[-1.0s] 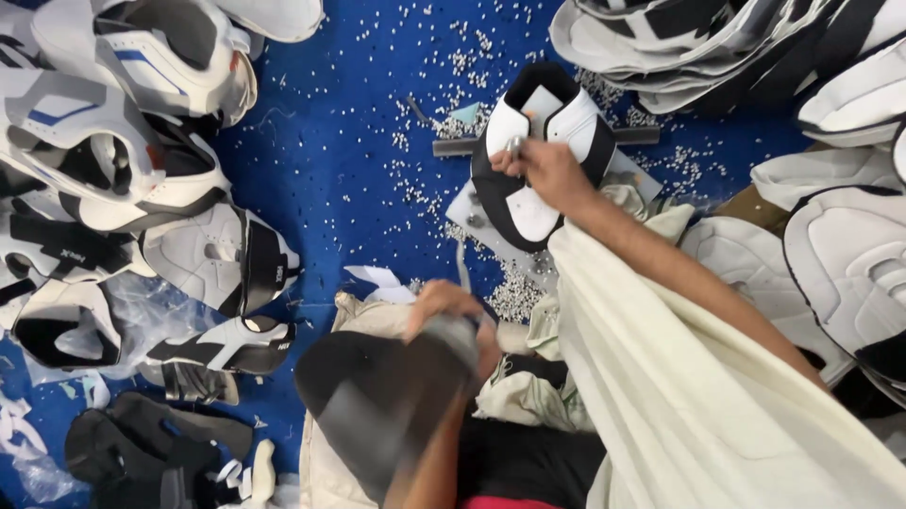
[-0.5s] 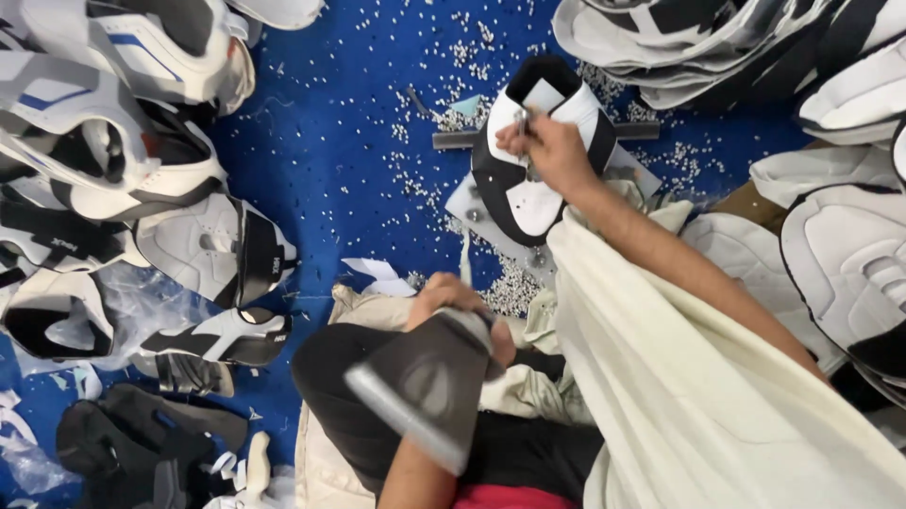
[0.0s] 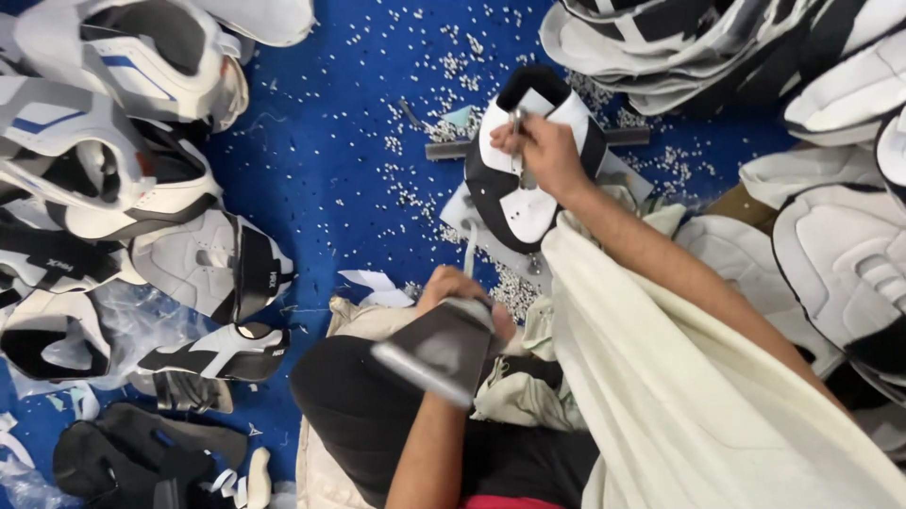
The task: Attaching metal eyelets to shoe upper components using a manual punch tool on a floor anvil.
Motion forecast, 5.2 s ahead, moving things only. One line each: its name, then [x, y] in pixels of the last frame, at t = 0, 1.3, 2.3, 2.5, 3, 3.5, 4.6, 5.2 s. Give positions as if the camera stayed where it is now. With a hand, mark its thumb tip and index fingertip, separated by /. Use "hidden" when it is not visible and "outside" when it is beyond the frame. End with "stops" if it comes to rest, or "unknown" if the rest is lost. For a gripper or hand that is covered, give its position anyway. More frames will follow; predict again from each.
dark flat metal striking bar: [436, 352] [459, 232] [466, 283] stops
small metal punch tool: [517, 126] [537, 100] hidden hidden hidden hidden [654, 156] [658, 138]
black and white shoe upper: [637, 14] [637, 14] [487, 97] [462, 110] [498, 96] [525, 149] [554, 174] [557, 170]
left hand: [506, 293]/[470, 278] [485, 292]/[457, 280] [411, 246]/[417, 242] [441, 239]/[413, 208] [449, 152]/[455, 123] [508, 250]/[525, 214] [499, 209]/[455, 178] [498, 206]/[453, 164]
right hand: [512, 133]/[509, 139] [546, 88]/[538, 88] unknown

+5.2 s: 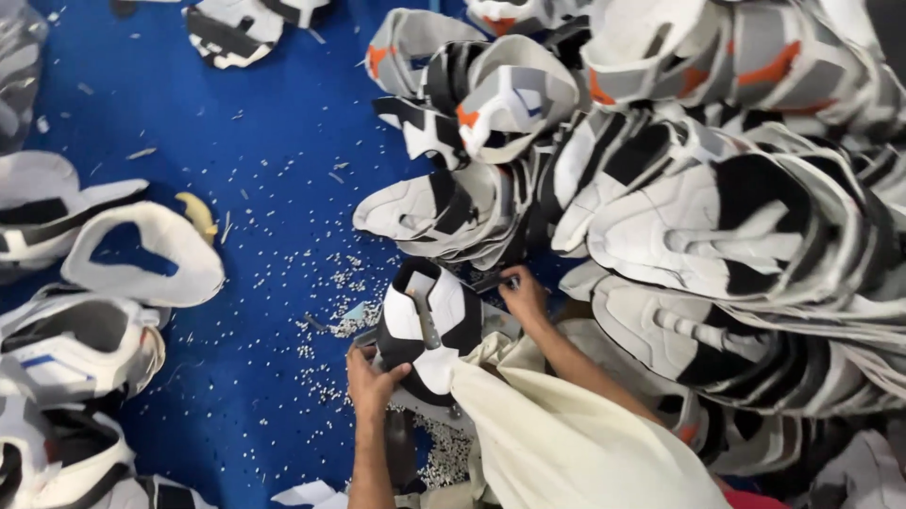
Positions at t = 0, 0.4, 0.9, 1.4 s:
small metal punch tool: [511, 281] [527, 303] stops
left hand: [411, 371]/[365, 348] [412, 368]/[376, 344] [419, 366]/[377, 344] [418, 367]/[380, 336]
right hand: [503, 286]/[509, 275] [512, 307]/[515, 305] [520, 307]/[517, 307] [513, 313]/[519, 313]

